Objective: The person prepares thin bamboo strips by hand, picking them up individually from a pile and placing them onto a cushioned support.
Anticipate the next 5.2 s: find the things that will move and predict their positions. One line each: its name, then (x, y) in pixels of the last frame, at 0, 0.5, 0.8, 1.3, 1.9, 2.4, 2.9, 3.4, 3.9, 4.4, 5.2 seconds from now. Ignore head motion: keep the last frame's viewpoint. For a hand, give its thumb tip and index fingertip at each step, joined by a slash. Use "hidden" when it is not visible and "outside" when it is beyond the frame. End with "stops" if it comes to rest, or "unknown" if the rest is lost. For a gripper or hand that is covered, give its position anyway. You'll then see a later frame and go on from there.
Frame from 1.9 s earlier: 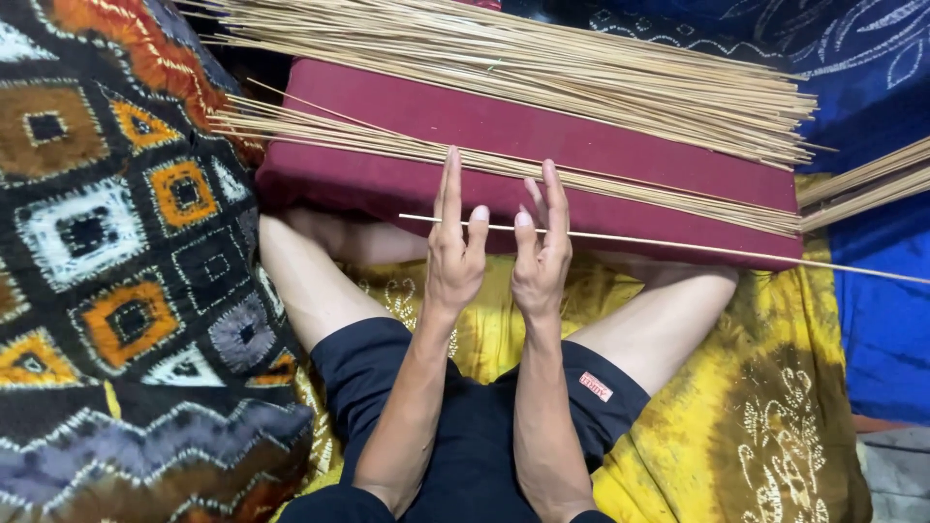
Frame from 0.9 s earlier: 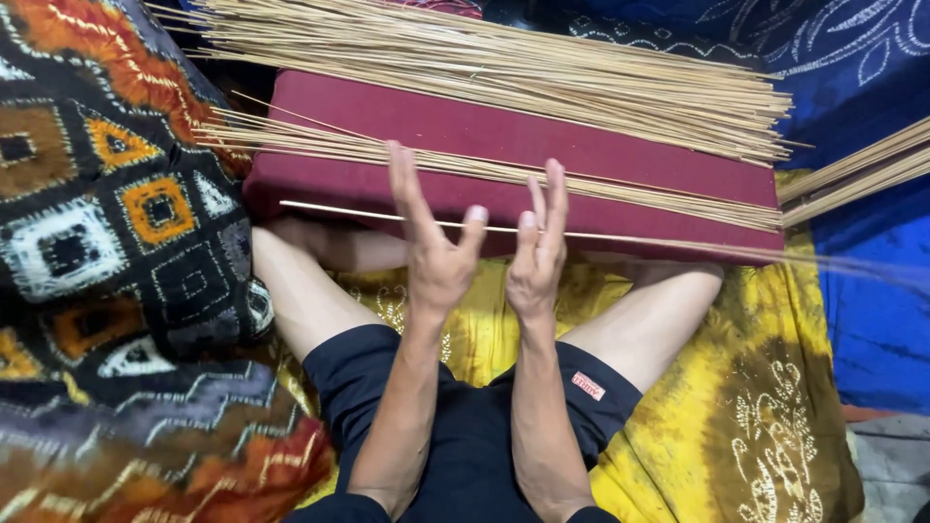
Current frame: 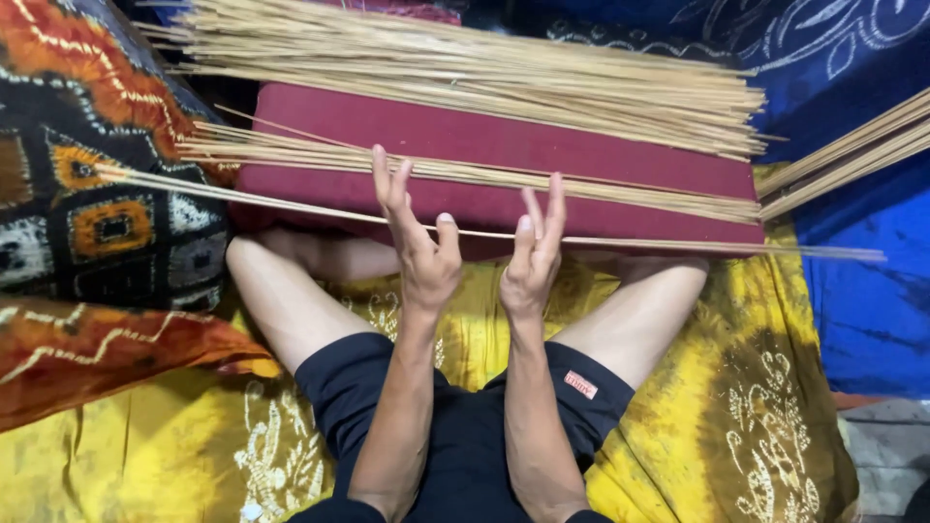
thin bamboo strip: (494, 234) (438, 225) (432, 223) (364, 209) (275, 198) (203, 188) (251, 194) (342, 211) (464, 230) (554, 240) (624, 248)
left hand: (441, 217)/(405, 157) (457, 211)/(415, 159) (472, 215)/(439, 162) (480, 212)/(454, 162) (450, 206)/(420, 159) (487, 212)/(459, 162) (517, 226)/(499, 175) (513, 224)/(510, 177) (497, 221)/(495, 177) (490, 219)/(488, 177) (467, 213)/(474, 172)
right hand: (530, 221)/(560, 179) (554, 222)/(585, 183) (547, 220)/(571, 178) (533, 218)/(558, 171) (570, 220)/(605, 182) (561, 222)/(591, 177) (567, 235)/(611, 185) (592, 230)/(623, 193) (586, 228)/(606, 188) (587, 226)/(610, 192) (580, 226)/(608, 191)

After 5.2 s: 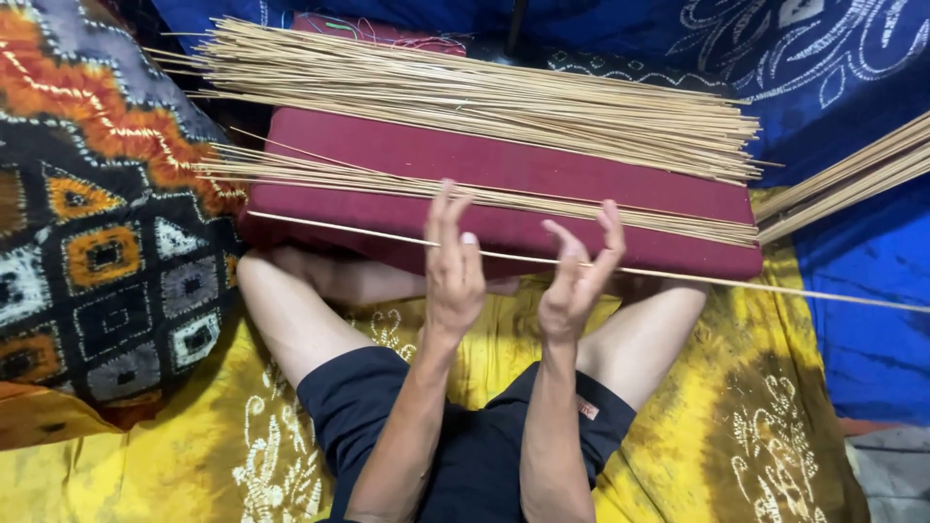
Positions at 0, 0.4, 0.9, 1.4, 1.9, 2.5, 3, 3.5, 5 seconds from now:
thin bamboo strip: (618, 269) (697, 265) (743, 268) (717, 254) (593, 251) (497, 249) (485, 231) (507, 221) (437, 217)
left hand: (465, 233)/(473, 193) (504, 238)/(509, 201) (486, 239)/(495, 203) (411, 224)/(423, 184) (443, 229)/(459, 212) (410, 227)/(402, 208) (382, 218)/(366, 202) (353, 202)/(306, 196) (441, 220)/(445, 207)
right hand: (575, 247)/(602, 213) (537, 241)/(553, 209) (537, 236)/(552, 204) (536, 232)/(559, 198) (525, 239)/(549, 202) (579, 250)/(611, 216) (613, 248)/(634, 233) (616, 240)/(621, 229) (592, 244)/(598, 223)

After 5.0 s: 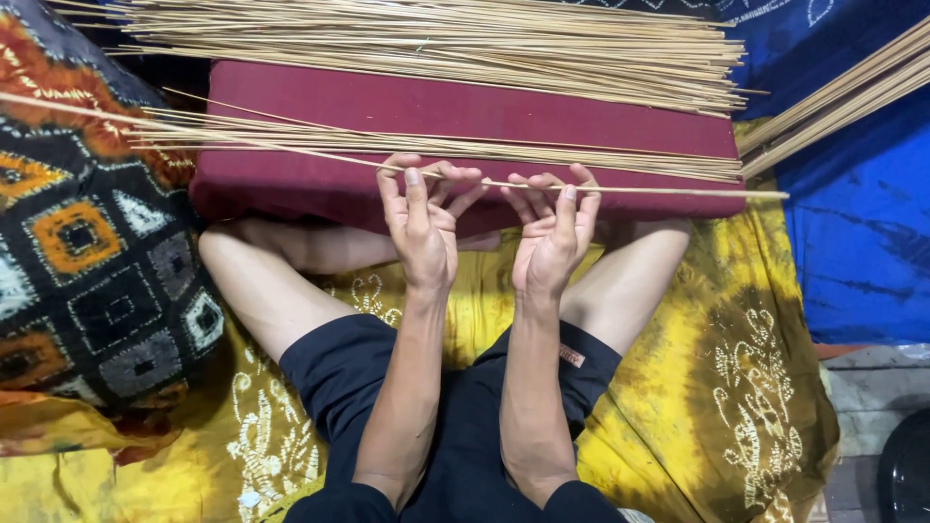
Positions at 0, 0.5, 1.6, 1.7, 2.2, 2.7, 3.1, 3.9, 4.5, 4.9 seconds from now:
thin bamboo strip: (404, 170) (412, 170) (447, 153) (448, 152) hidden hidden hidden hidden hidden hidden
thin bamboo strip: hidden hidden hidden hidden hidden hidden (496, 23) (584, 176) (641, 180) (681, 197)
left hand: (408, 172)/(411, 158) (394, 169)/(400, 153) (432, 146)/(446, 156) (434, 148)/(447, 158) (453, 114)/(462, 121) (474, 49)/(473, 52) (478, 25)/(473, 15) (450, 172)/(414, 169) (412, 163)/(410, 150) (464, 176)/(470, 164)
right hand: (572, 187)/(578, 164) (585, 190)/(594, 162) (606, 155)/(589, 165) (603, 155)/(585, 167) (602, 127)/(591, 138) (526, 50)/(521, 43) (547, 30)/(545, 24) (541, 167)/(558, 142) (540, 168)/(554, 145) (500, 174)/(528, 151)

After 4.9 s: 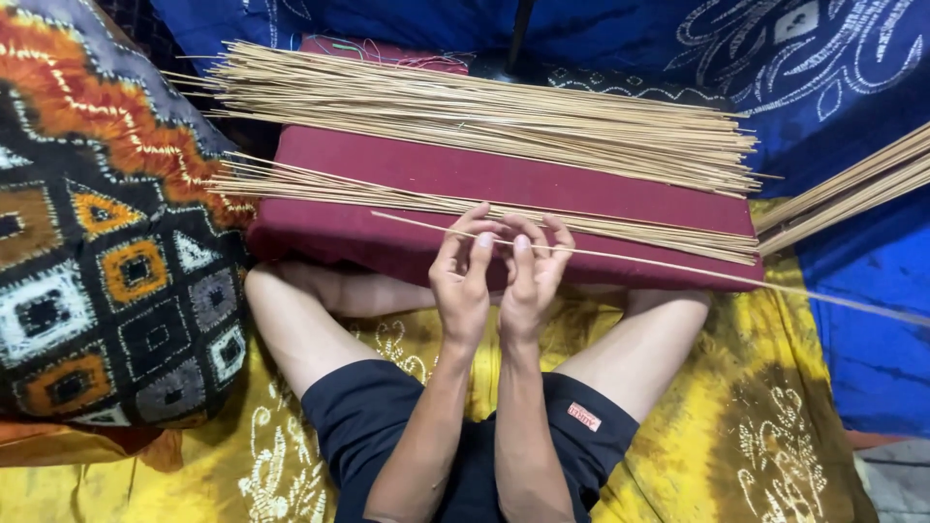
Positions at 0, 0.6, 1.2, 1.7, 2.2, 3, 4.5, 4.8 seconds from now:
thin bamboo strip: (690, 269) (713, 268) (663, 254) (616, 259) (538, 258) (389, 238) (302, 215) (270, 227)
left hand: (490, 236)/(496, 225) (460, 235)/(466, 200) (429, 232)/(427, 193) (432, 241)/(404, 200) (449, 247)/(415, 211) (437, 242)/(396, 212) (457, 237)/(427, 217) (438, 234)/(406, 218)
right hand: (523, 236)/(549, 216) (523, 241)/(565, 219) (547, 242)/(548, 219) (551, 240)/(551, 214) (556, 240)/(550, 212) (565, 237)/(551, 216) (556, 241)/(536, 208) (568, 243)/(540, 211)

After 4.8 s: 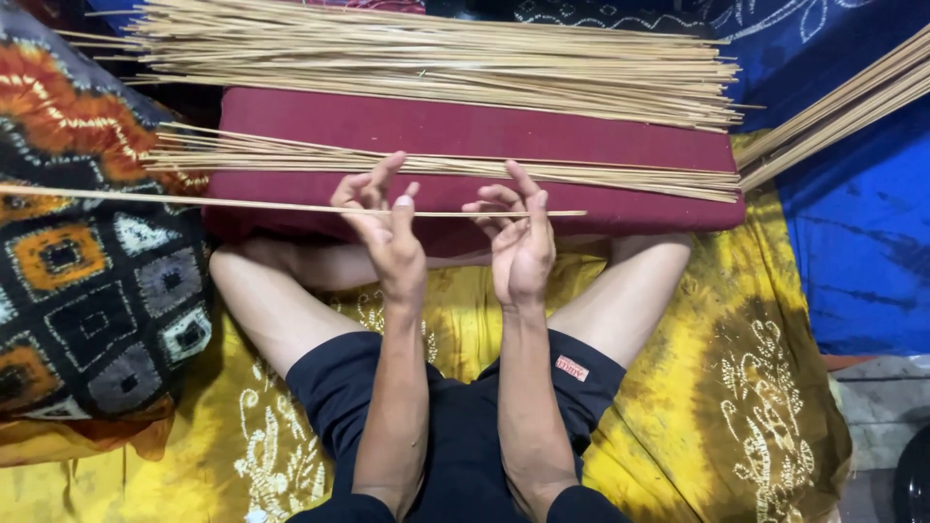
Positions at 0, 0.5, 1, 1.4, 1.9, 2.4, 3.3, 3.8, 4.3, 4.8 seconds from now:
thin bamboo strip: (218, 202) (200, 197) (248, 198) (312, 190) (395, 193) (498, 204) (605, 214) (665, 208) (680, 217) (660, 208)
left hand: (405, 195)/(368, 181) (417, 192)/(385, 178) (448, 203)/(451, 196) (426, 191)/(423, 167) (429, 191)/(415, 156) (429, 183)/(411, 149) (411, 193)/(410, 160) (417, 195)/(420, 157) (426, 196)/(438, 160) (416, 189)/(428, 154)
right hand: (545, 195)/(513, 163) (553, 196)/(522, 167) (575, 201)/(554, 186) (585, 201)/(568, 192) (567, 201)/(545, 200) (528, 194)/(523, 184) (530, 202)/(535, 183) (515, 201)/(529, 175) (502, 205)/(523, 173) (516, 192)/(522, 167)

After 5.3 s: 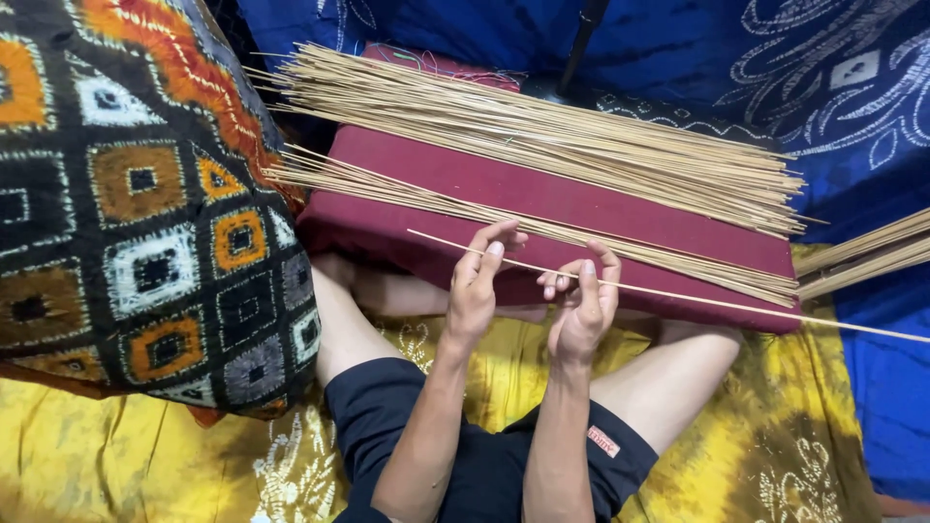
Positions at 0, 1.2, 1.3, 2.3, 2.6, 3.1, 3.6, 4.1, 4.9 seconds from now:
thin bamboo strip: (712, 302) (697, 295) (691, 297) (688, 296) (683, 294) (640, 281) (630, 276) (584, 265) (518, 252)
left hand: (497, 243)/(517, 221) (484, 234)/(510, 233) (478, 232)/(502, 233) (510, 244)/(505, 230) (511, 242)/(507, 227) (505, 239)/(501, 227) (515, 243)/(510, 232) (497, 238)/(493, 231) (501, 239)/(506, 234)
right hand: (587, 265)/(592, 241) (601, 261)/(593, 244) (602, 263)/(581, 251) (590, 255)/(573, 243) (586, 253)/(567, 242) (592, 252)/(568, 240) (583, 252)/(560, 238) (606, 258)/(583, 238) (604, 259)/(565, 254)

